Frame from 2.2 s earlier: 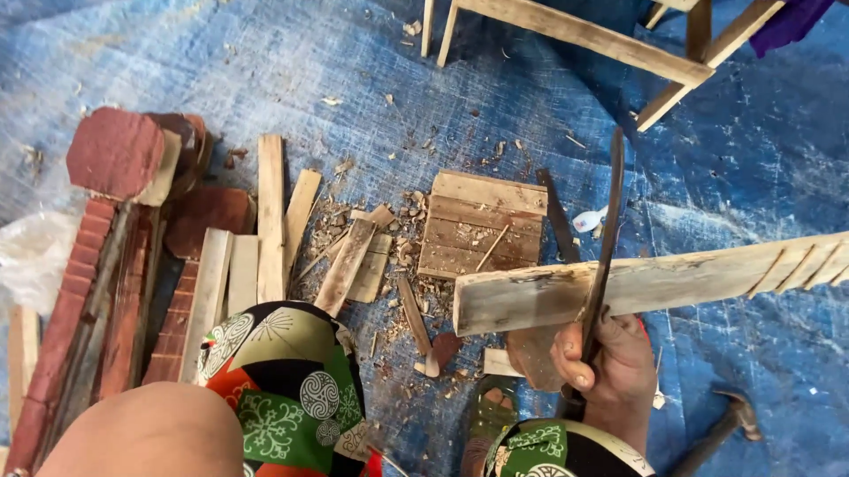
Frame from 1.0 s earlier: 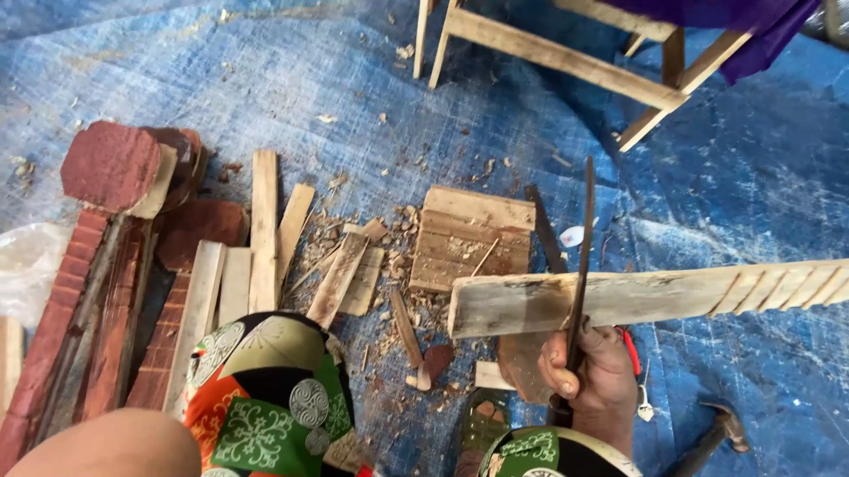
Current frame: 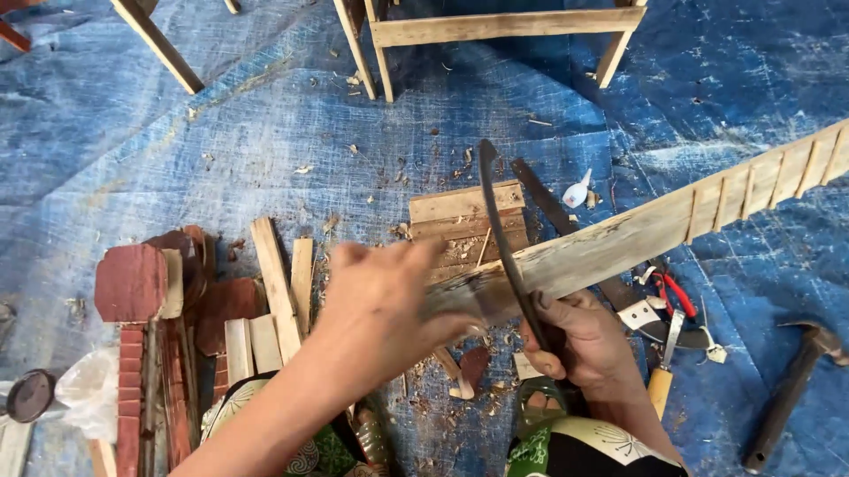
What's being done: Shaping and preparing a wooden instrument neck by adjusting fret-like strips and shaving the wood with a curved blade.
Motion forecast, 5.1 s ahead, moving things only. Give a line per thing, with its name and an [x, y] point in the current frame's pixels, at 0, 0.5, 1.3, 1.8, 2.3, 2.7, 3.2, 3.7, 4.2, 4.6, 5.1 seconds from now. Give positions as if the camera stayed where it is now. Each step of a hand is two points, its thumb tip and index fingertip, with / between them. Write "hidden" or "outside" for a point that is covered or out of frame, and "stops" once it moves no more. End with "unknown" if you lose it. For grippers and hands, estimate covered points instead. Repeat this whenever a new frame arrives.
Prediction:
pale fretted wooden instrument neck: [639, 232] [634, 179] [647, 205] [648, 208] [653, 207] [652, 213] [633, 211] [618, 184] [641, 197] [650, 203] [628, 204]
dark curved sickle blade: [508, 265] [475, 268] [480, 264] [479, 266] [476, 265] [477, 269] [470, 272] [480, 264] [474, 266] [473, 271] [468, 270]
left hand: [472, 330]/[436, 260] [477, 292]/[467, 287] [491, 309]/[474, 291] [491, 310]/[479, 290] [489, 315]/[474, 289] [479, 335]/[468, 302] [480, 355]/[457, 308] [495, 349]/[487, 310] [480, 342]/[476, 288] [476, 348]/[481, 297] [474, 359]/[465, 297]
right hand: [545, 298]/[531, 315] [512, 355]/[503, 259] [522, 353]/[509, 290] [523, 352]/[512, 300] [525, 351]/[523, 324] [529, 350]/[527, 332] [523, 351]/[507, 324] [526, 341]/[512, 294] [524, 345]/[522, 322] [529, 348]/[524, 330] [525, 347]/[507, 322]

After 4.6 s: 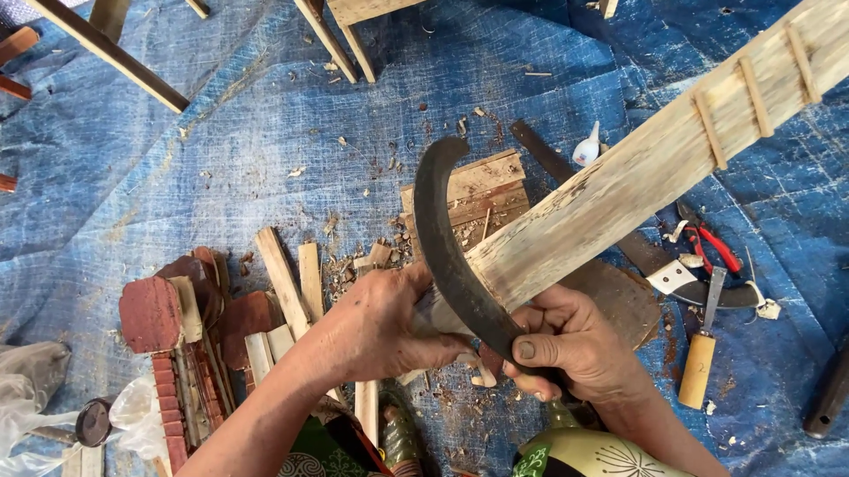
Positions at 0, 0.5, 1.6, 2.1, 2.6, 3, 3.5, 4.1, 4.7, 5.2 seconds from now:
pale fretted wooden instrument neck: [639, 170] [615, 173] [338, 24] [167, 147] [226, 399] [220, 367] [365, 303] [439, 307] [426, 295] [429, 298]
dark curved sickle blade: [451, 272] [445, 272] [668, 180] [568, 195] [604, 207] [594, 208] [552, 199] [584, 192] [467, 243] [469, 238]
left hand: [457, 360]/[460, 301] [461, 369]/[444, 303] [410, 218]/[407, 222] [473, 250]/[459, 228] [450, 344]/[433, 252] [368, 304]/[371, 219] [479, 266]/[483, 266] [495, 277]/[486, 189] [470, 294]/[479, 294] [474, 308]/[477, 298]
right hand: [519, 351]/[514, 329] [513, 351]/[493, 323] [670, 281]/[601, 219] [586, 253]/[510, 183] [612, 249]/[549, 226] [613, 273]/[564, 221] [627, 194]/[573, 314] [630, 186]/[587, 287] [520, 360]/[521, 237] [521, 348]/[523, 315]

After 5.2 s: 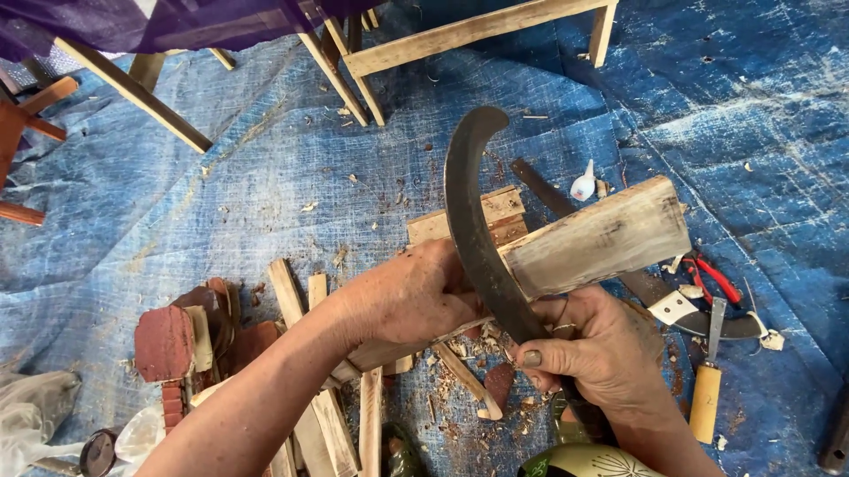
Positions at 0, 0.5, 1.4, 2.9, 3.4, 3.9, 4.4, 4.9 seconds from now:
pale fretted wooden instrument neck: [438, 307] [434, 305] [438, 305] [439, 363] [449, 328] [435, 324] [438, 319] [433, 343]
dark curved sickle blade: [475, 252] [475, 249] [474, 248] [459, 284] [473, 255] [471, 257] [477, 259] [463, 274]
left hand: [480, 313]/[483, 305] [484, 314]/[484, 307] [479, 319]/[484, 310] [480, 372]/[497, 376] [493, 338]/[501, 346] [489, 332]/[488, 329] [491, 330]/[494, 326] [477, 350]/[478, 353]
right hand: [527, 355]/[528, 324] [524, 352]/[518, 327] [528, 353]/[532, 300] [519, 382]/[499, 329] [526, 360]/[524, 318] [521, 362]/[517, 339] [526, 359]/[511, 318] [529, 377]/[517, 354]

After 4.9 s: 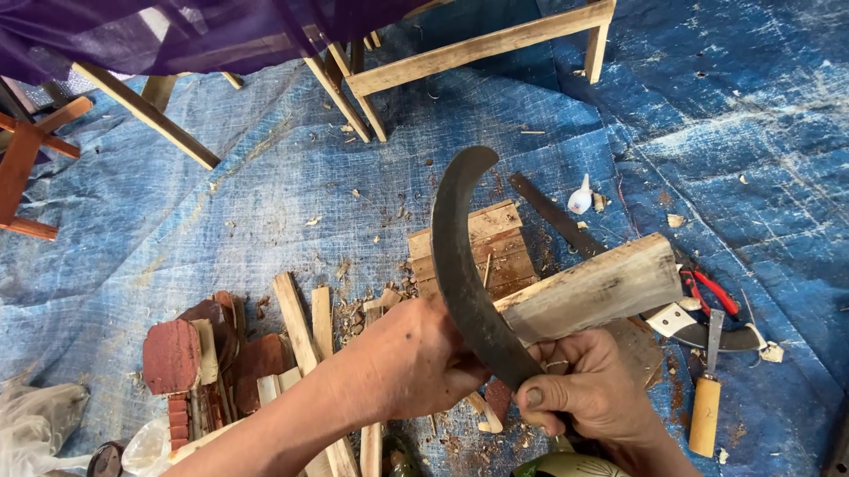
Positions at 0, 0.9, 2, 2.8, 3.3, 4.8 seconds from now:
pale fretted wooden instrument neck: [431, 358] [449, 361] [465, 350] [436, 336] [436, 330] [444, 360]
dark curved sickle blade: [462, 288] [471, 274] [539, 275] [528, 268] [482, 289] [472, 307]
left hand: [474, 365]/[475, 369] [499, 363]/[499, 366] [490, 289]/[488, 291] [492, 325]/[490, 314] [486, 328]/[487, 313] [484, 399]/[495, 380]
right hand: [526, 392]/[516, 368] [528, 369]/[540, 335] [587, 312]/[565, 336] [561, 377]/[536, 277] [534, 401]/[525, 295] [532, 422]/[519, 383]

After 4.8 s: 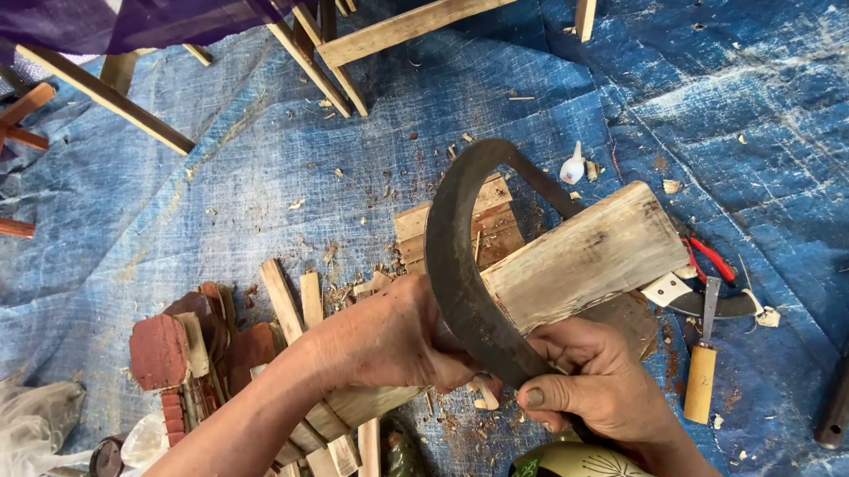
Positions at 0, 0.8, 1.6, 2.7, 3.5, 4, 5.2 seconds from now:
pale fretted wooden instrument neck: [431, 342] [446, 347] [442, 324] [439, 336] [450, 358] [444, 335] [442, 357]
dark curved sickle blade: [458, 285] [463, 277] [465, 265] [457, 278] [460, 280] [462, 269] [448, 279]
left hand: [474, 380]/[484, 360] [494, 383]/[507, 337] [496, 362]/[501, 340] [497, 382]/[508, 350] [503, 387]/[510, 354] [504, 371]/[507, 349] [492, 394]/[506, 368]
right hand: [524, 398]/[510, 360] [525, 386]/[518, 352] [531, 377]/[527, 332] [531, 388]/[515, 343] [528, 390]/[529, 356] [531, 375]/[525, 333] [520, 392]/[516, 351]

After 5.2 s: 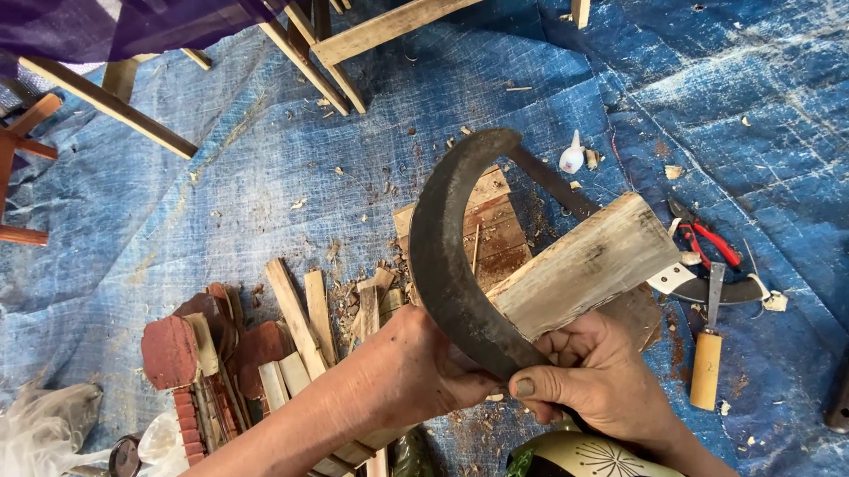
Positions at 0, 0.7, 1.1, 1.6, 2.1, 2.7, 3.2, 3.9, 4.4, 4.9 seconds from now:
pale fretted wooden instrument neck: [438, 355] [440, 339] [434, 331] [434, 330] [434, 330] [432, 324] [425, 348] [429, 346] [396, 266] [225, 285]
dark curved sickle blade: [442, 276] [452, 266] [450, 262] [452, 259] [453, 260] [453, 266] [437, 282] [444, 273] [563, 261] [803, 228]
left hand: [487, 392]/[501, 365] [496, 356]/[500, 336] [490, 353]/[492, 332] [487, 348]/[489, 328] [489, 349]/[487, 332] [483, 356]/[484, 320] [471, 383]/[484, 348] [488, 387]/[495, 353] [442, 242]/[433, 220] [205, 277]/[218, 241]
right hand: [518, 387]/[514, 346] [522, 378]/[516, 304] [525, 377]/[530, 344] [528, 375]/[529, 340] [526, 376]/[527, 342] [534, 381]/[528, 353] [523, 395]/[519, 371] [526, 369]/[533, 360] [607, 356]/[568, 241] [817, 364]/[792, 383]

